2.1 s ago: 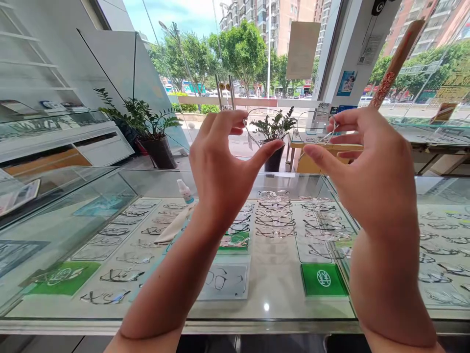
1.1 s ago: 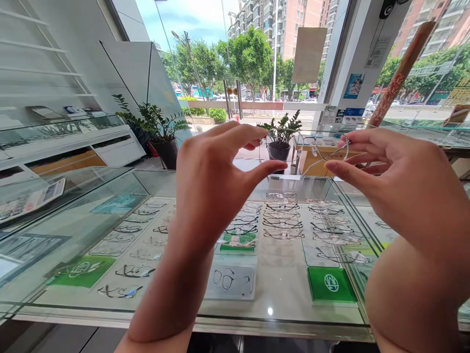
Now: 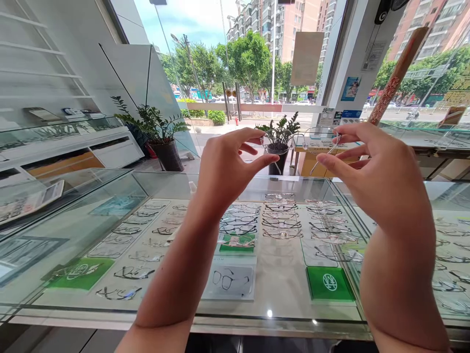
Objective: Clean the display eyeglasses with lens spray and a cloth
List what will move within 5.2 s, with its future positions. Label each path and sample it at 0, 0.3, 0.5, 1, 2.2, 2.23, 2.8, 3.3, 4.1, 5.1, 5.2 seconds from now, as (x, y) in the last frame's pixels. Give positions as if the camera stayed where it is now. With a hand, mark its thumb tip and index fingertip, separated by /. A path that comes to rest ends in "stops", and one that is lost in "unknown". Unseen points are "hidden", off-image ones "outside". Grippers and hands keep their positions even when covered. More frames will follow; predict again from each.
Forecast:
thin silver-framed eyeglasses: (300, 145) (300, 145) (300, 144) (304, 141) (295, 132) (295, 131) (290, 135) (286, 134) stops
left hand: (278, 157)/(267, 137) (279, 157)/(268, 138) (280, 156)/(269, 138) (287, 154)/(273, 137) (285, 148)/(264, 119) (284, 148)/(263, 118) (275, 149)/(256, 124) (276, 151)/(252, 122) (273, 144)/(254, 118) (273, 142)/(250, 111) (274, 143)/(252, 113)
right hand: (321, 157)/(331, 133) (323, 157)/(331, 134) (323, 157)/(331, 131) (327, 155)/(333, 131) (316, 151)/(325, 129) (315, 150)/(325, 128) (310, 148)/(314, 122) (309, 150)/(313, 123) (308, 147)/(310, 119) (323, 133)/(320, 133) (326, 132)/(322, 133)

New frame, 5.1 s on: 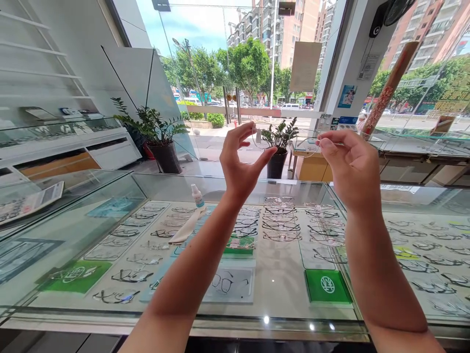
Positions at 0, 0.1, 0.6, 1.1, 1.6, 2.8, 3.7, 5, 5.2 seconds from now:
thin silver-framed eyeglasses: (286, 140) (289, 140) (284, 182) (283, 210) (283, 210) (280, 205) (290, 250) (288, 256) (288, 256)
left hand: (275, 149)/(255, 120) (276, 150)/(257, 122) (274, 187)/(258, 166) (280, 213)/(271, 193) (281, 216)/(274, 195) (281, 215)/(281, 215) (289, 246)/(289, 250) (284, 234)/(282, 235) (284, 233)/(283, 235)
right hand: (322, 142)/(319, 141) (325, 141)/(322, 142) (316, 179)/(308, 174) (295, 207)/(291, 207) (292, 209)/(291, 213) (288, 208)/(285, 210) (311, 195)/(315, 209) (296, 203)/(305, 214) (297, 204)/(305, 213)

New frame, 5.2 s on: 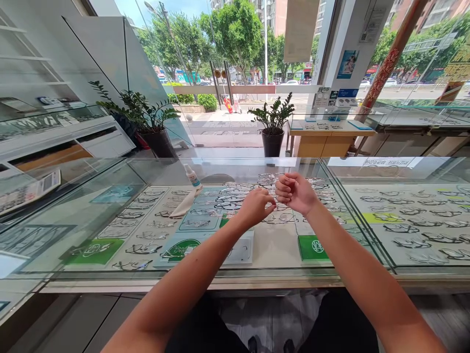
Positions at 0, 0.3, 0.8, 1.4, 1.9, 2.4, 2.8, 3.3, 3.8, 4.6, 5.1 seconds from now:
thin dark-rimmed eyeglasses: hidden (276, 202) (266, 181) (267, 198) (267, 198) (266, 198) (252, 193) (252, 193) (256, 194) (266, 176) (272, 174)
left hand: (275, 206)/(275, 207) (273, 197)/(272, 201) (262, 177)/(260, 180) (274, 187)/(269, 187) (272, 185)/(270, 187) (274, 189)/(268, 188) (255, 173)/(249, 175) (257, 172)/(250, 176) (259, 175)/(252, 180) (266, 181)/(264, 186) (264, 181)/(261, 185)
right hand: (284, 176)/(293, 184) (295, 177)/(300, 179) (289, 189)/(295, 180) (275, 188)/(286, 184) (275, 187)/(286, 183) (276, 186)/(286, 183) (282, 219)/(281, 218) (279, 218)/(281, 220) (258, 196)/(263, 201) (274, 180)/(275, 186) (285, 172)/(290, 168)

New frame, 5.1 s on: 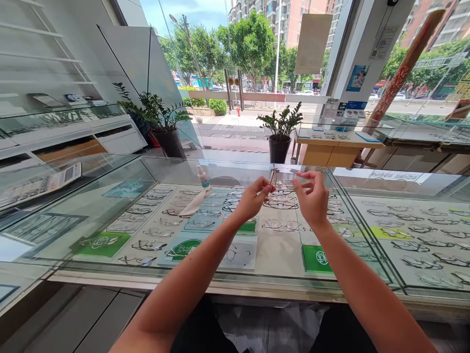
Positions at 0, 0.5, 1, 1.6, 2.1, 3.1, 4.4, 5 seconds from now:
thin dark-rimmed eyeglasses: (283, 180) (285, 184) (271, 178) (277, 183) (290, 176) (287, 177) (286, 183) (286, 188)
small lens spray bottle: (203, 177) (203, 177) (203, 177) (203, 177) (217, 181) (254, 192) (271, 196) (217, 167)
left hand: (273, 187)/(270, 191) (279, 191)/(276, 196) (261, 175)/(258, 180) (272, 185)/(271, 190) (212, 175)/(193, 170) (252, 169)/(257, 196) (276, 190)/(265, 211) (226, 170)/(222, 169)
right hand: (294, 179)/(300, 176) (291, 187)/(292, 178) (290, 186)/(290, 183) (275, 194)/(270, 191) (289, 185)/(282, 186) stops

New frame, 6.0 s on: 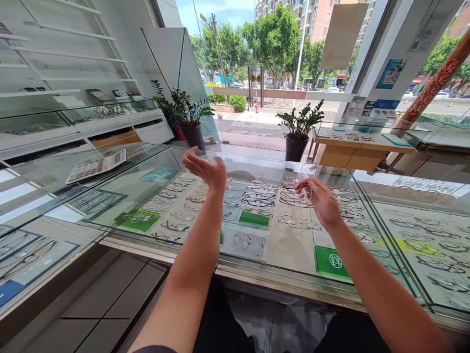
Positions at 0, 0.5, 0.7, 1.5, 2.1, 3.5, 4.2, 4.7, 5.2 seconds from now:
thin dark-rimmed eyeglasses: (306, 185) (305, 188) (306, 186) (307, 183) (307, 181) (297, 182) (294, 182) (294, 186) (294, 182)
beige cleaning cloth: hidden hidden hidden (252, 165) (290, 174) (299, 177) (301, 181) (298, 186) (301, 182)
left hand: (216, 162)/(201, 152) (234, 184)/(228, 184) (234, 179)/(228, 179) (253, 158)/(250, 157) (282, 171)/(276, 175) (295, 180)/(288, 174) (299, 187)/(297, 186) (296, 178)/(289, 187) (293, 184)/(296, 182)
right hand: (310, 182)/(300, 185) (309, 183)/(299, 185) (309, 182)/(299, 186) (310, 181)/(299, 186) (309, 182)/(297, 187) (297, 189)/(291, 198) (297, 191)/(292, 200) (291, 194)/(286, 205) (299, 189)/(294, 200)

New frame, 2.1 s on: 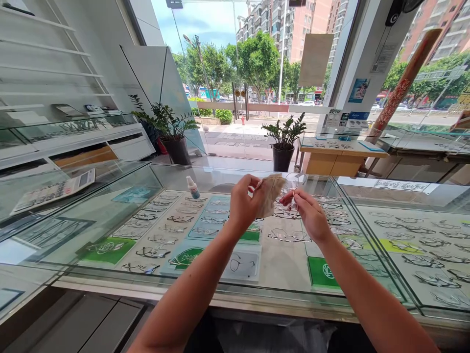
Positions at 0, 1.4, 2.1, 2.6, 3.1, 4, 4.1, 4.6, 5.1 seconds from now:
thin dark-rimmed eyeglasses: (293, 193) (283, 195) (280, 195) (281, 200) (280, 195) (279, 198) (280, 198) (282, 193) (294, 137)
beige cleaning cloth: (269, 194) (279, 196) (282, 199) (279, 205) (282, 201) (279, 204) (279, 205) (286, 200) hidden
left hand: (268, 184)/(262, 188) (281, 193)/(274, 187) (285, 200)/(284, 198) (281, 191)/(276, 200) (280, 197)/(283, 195) (284, 194)/(276, 199) (282, 191)/(275, 200) (275, 184)/(277, 191) (305, 138)/(297, 133)
right hand: (295, 194)/(284, 199) (284, 202)/(278, 211) (284, 204)/(279, 214) (278, 208)/(274, 220) (286, 202)/(282, 213) (282, 205)/(278, 214) (281, 206)/(277, 215) (284, 200)/(280, 206) (300, 150)/(296, 157)

